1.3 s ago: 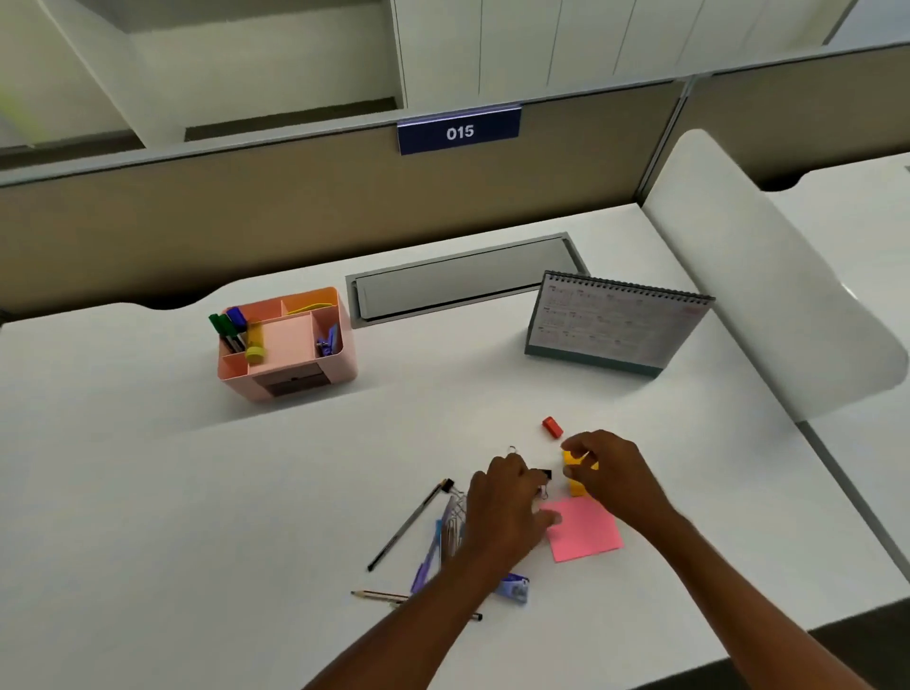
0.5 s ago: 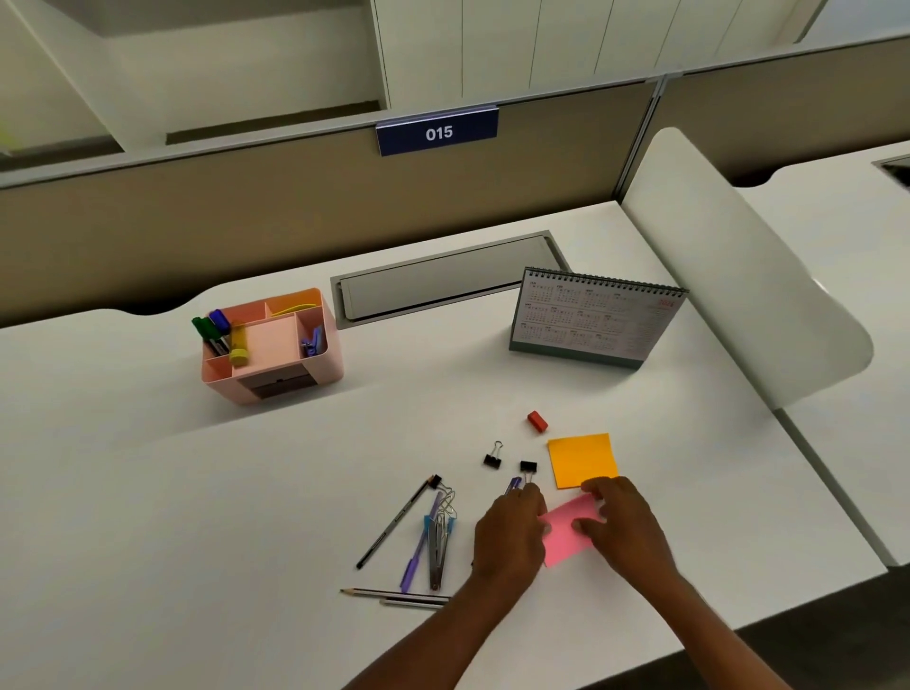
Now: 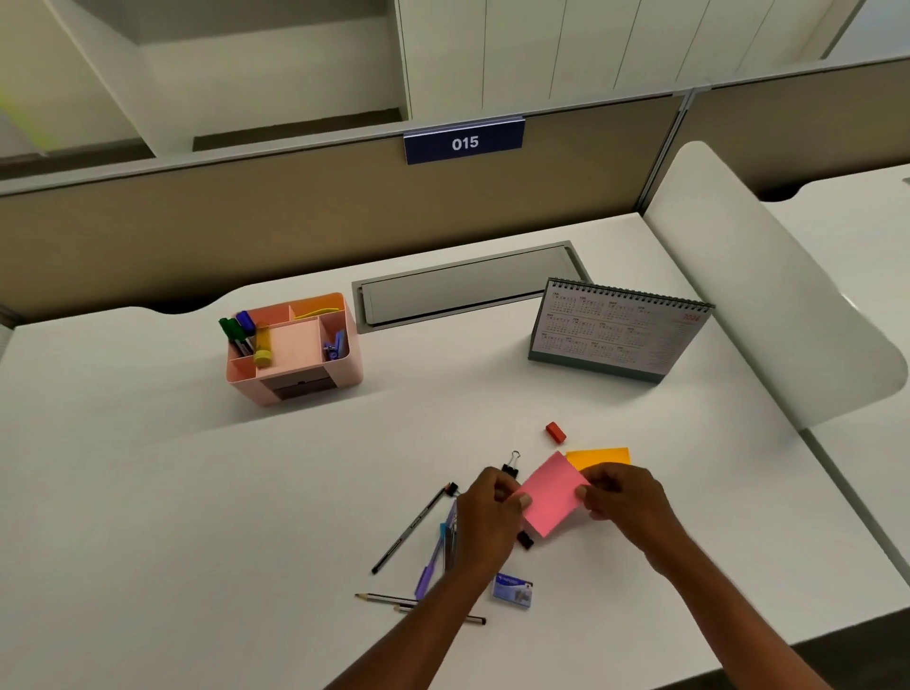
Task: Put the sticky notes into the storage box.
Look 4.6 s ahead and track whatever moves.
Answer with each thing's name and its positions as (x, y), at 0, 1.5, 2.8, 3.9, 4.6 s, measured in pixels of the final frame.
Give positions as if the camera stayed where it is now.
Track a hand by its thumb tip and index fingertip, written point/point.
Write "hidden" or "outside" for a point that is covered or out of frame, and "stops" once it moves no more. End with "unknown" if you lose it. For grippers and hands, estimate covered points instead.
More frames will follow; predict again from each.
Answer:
pink sticky notes: (552, 494) (306, 287) (317, 299) stops
orange sticky notes: (599, 460) (599, 460) (599, 460) (599, 460) (603, 479)
left hand: (523, 497)/(518, 494) (274, 276)/(277, 272) (305, 308)/(299, 300) (535, 466)/(540, 454) (583, 485)/(574, 452)
right hand: (581, 494)/(578, 487) (334, 267)/(326, 270) (337, 309)/(332, 291) (554, 458)/(546, 450) (615, 486)/(615, 458)

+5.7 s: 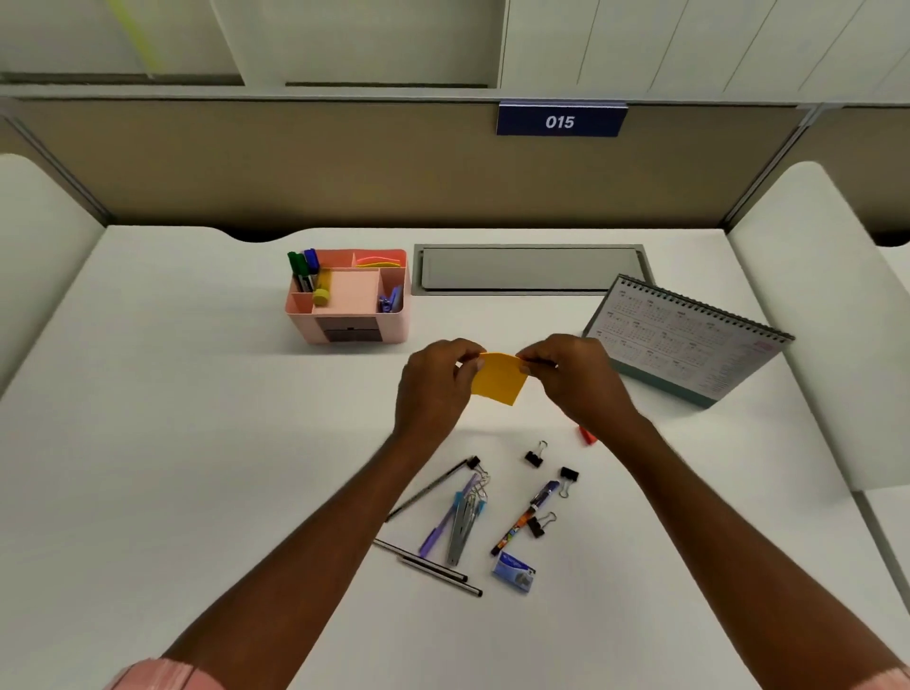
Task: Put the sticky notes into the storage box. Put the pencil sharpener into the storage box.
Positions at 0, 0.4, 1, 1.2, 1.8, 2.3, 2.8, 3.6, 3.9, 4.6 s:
orange sticky notes: (498, 377) (426, 308) (375, 228) (374, 228) (372, 250) stops
blue-capped pencil lead cases: (464, 528) (464, 528) (464, 528) (464, 528) (464, 528) (464, 528) (464, 528) (464, 528) (470, 510) (432, 423)
left hand: (476, 359)/(478, 349) (403, 286)/(400, 277) (346, 216)/(346, 211) (347, 212)/(345, 207) (355, 244)/(350, 249) (356, 261)/(352, 258) (380, 260)/(377, 255) (469, 486)/(455, 473) (478, 512)/(466, 486) (448, 429)/(431, 403)
right hand: (526, 365)/(518, 358) (451, 292)/(444, 287) (404, 218)/(398, 218) (401, 218)/(397, 219) (386, 251)/(390, 254) (384, 258)/(389, 254) (407, 281)/(403, 278) (487, 487)/(474, 477) (495, 507)/(473, 499) (448, 427)/(444, 412)

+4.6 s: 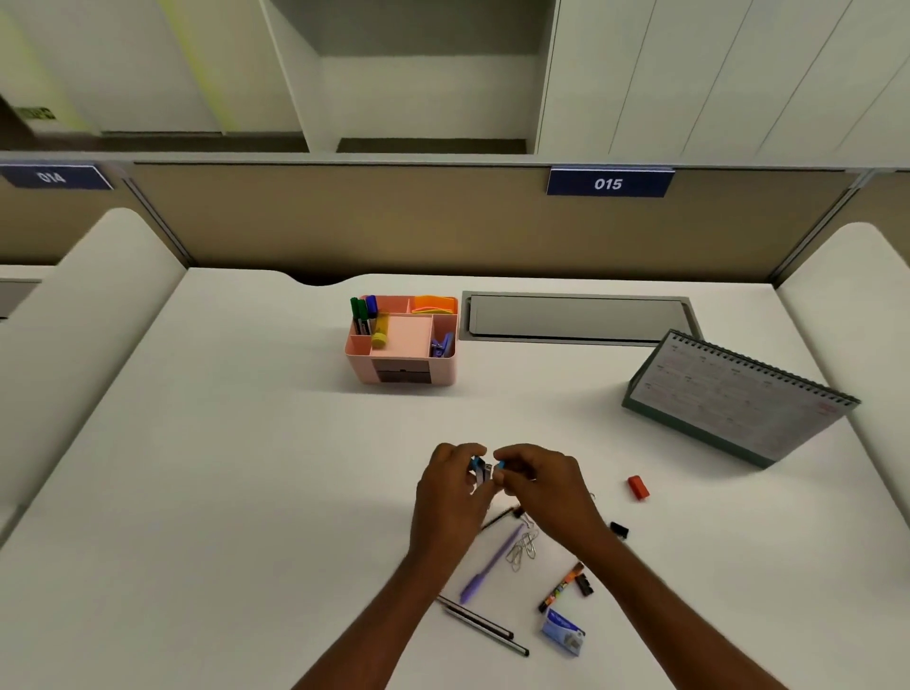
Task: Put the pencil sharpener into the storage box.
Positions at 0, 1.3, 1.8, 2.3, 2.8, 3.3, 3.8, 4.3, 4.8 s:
blue-capped pencil lead cases: (485, 468) (394, 278) (398, 294) (400, 301) stops
left hand: (501, 475)/(485, 448) (392, 280)/(397, 258) (400, 298)/(399, 278) (401, 308)/(400, 290) (402, 310)/(402, 292) (406, 313)/(404, 293) (404, 313)/(400, 290) (425, 302)/(429, 279) (503, 487)/(511, 474)
right hand: (501, 473)/(497, 458) (478, 497)/(470, 482) (478, 496)/(470, 481) (478, 498)/(469, 479) (478, 497)/(469, 478) (477, 498)/(468, 480) (478, 499)/(468, 479) (487, 494)/(470, 478) (537, 507)/(528, 488)

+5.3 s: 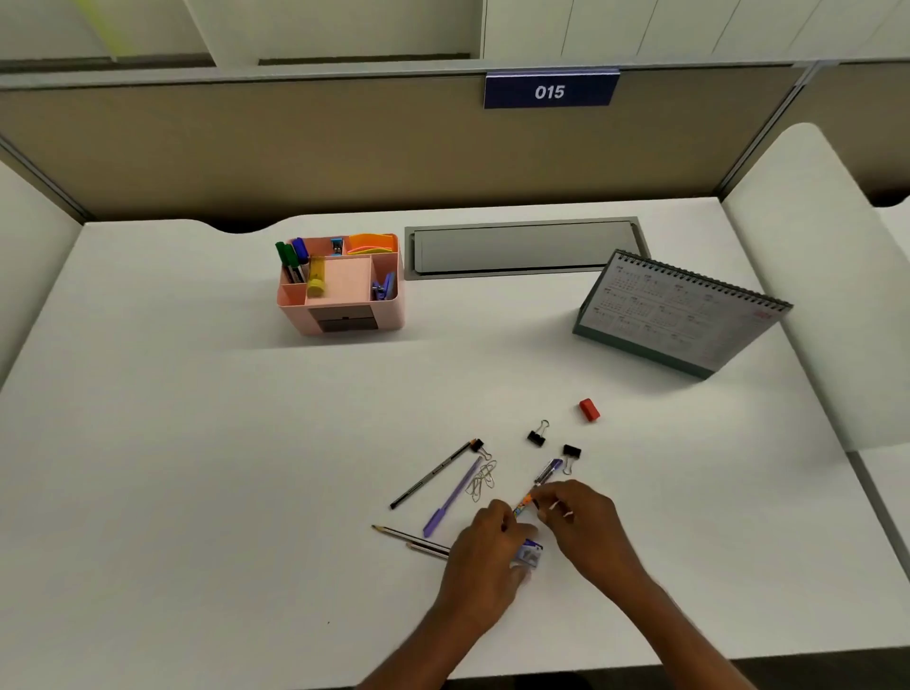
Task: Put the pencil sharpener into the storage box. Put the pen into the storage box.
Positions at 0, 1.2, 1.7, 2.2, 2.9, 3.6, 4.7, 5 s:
small blue and white box: (528, 553) (389, 302) (321, 234) hidden hidden hidden hidden hidden
orange patterned pen with blue cap: (533, 492) (533, 492) (533, 492) (533, 492) (533, 492) (533, 492) (545, 487) (555, 482)
left hand: (534, 568)/(537, 525) (404, 424)/(382, 395) (374, 333)/(351, 312) (381, 321)/(357, 297) (365, 335)/(342, 313) (479, 465)/(478, 455) (534, 522)/(540, 507) (546, 493)/(545, 474)
right hand: (547, 511)/(533, 498) (397, 295)/(393, 284) (333, 229)/(322, 219) (331, 250)/(321, 242) (337, 242)/(315, 238) (515, 433)/(499, 423) (575, 519)/(558, 509) (565, 475)/(573, 458)

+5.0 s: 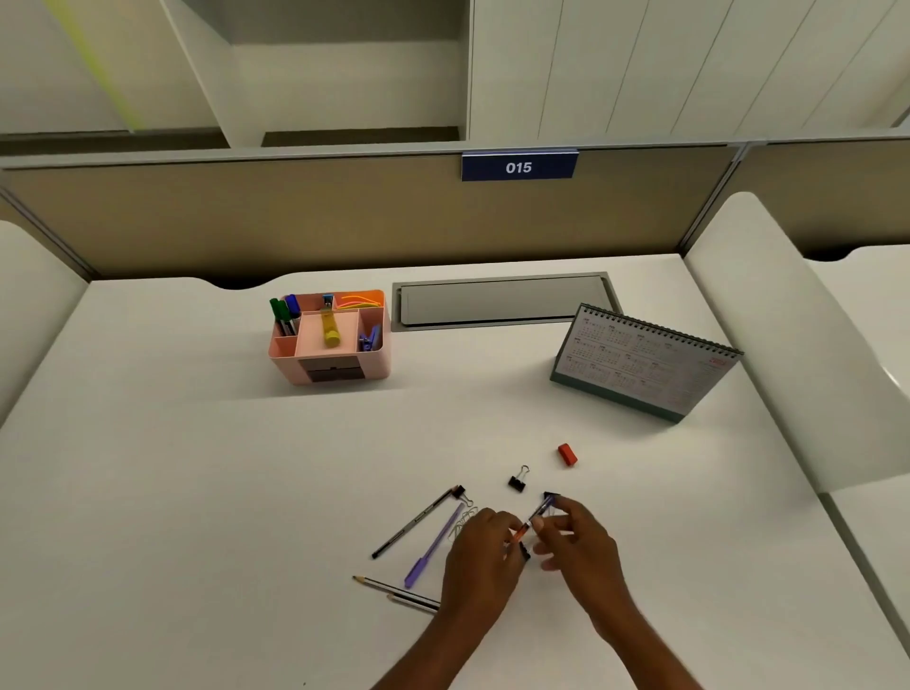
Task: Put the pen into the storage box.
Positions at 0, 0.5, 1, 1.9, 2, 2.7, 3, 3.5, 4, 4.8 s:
orange patterned pen with blue cap: (529, 525) (429, 423) (330, 302) (356, 303) (357, 306) (362, 314) stops
yellow glue tube: (330, 329) (330, 329) hidden hidden hidden (329, 326) (331, 328) (311, 324) (304, 323) (311, 329)
left hand: (522, 537)/(521, 518) (436, 431)/(435, 408) (338, 301)/(334, 294) (359, 291)/(351, 283) (358, 292)/(349, 285) (342, 316)/(316, 301) (325, 326)/(305, 324) (307, 325)/(295, 330) (300, 319)/(287, 327) (440, 450)/(434, 450)
right hand: (539, 518)/(546, 501) (445, 435)/(436, 426) (417, 436)/(405, 425) (455, 473)/(444, 466) (455, 472)/(444, 465) (458, 473)/(447, 466) (459, 478)/(449, 472) (459, 482)/(448, 477) (464, 484)/(453, 479) (508, 493)/(492, 488)

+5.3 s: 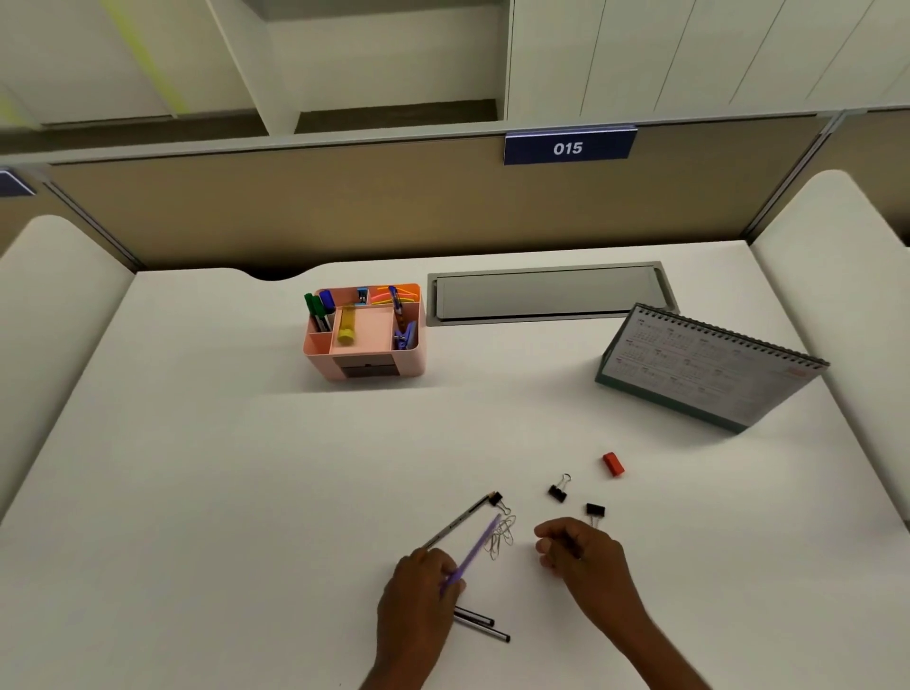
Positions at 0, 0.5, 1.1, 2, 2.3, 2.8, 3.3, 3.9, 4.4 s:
purple pen: (471, 555) (460, 486) (430, 299) (411, 263) (407, 292) (400, 303) (400, 311) stops
black pencil: (458, 522) (458, 522) (458, 522) (458, 522) (458, 522) (458, 522) (458, 522) (460, 514) (402, 434)
left hand: (465, 582)/(456, 574) (464, 491)/(463, 487) (414, 432)/(411, 419) (420, 468)/(424, 460) (421, 467)/(427, 459) (418, 471)/(424, 465) (426, 497)/(425, 486) (446, 529)/(445, 527) (401, 452)/(398, 447)
right hand: (552, 547)/(540, 539) (482, 498)/(474, 486) (429, 289)/(433, 260) (415, 248)/(423, 235) (405, 280)/(409, 275) (401, 293)/(403, 289) (417, 309)/(428, 283) (484, 469)/(486, 453) (413, 412)/(410, 411)

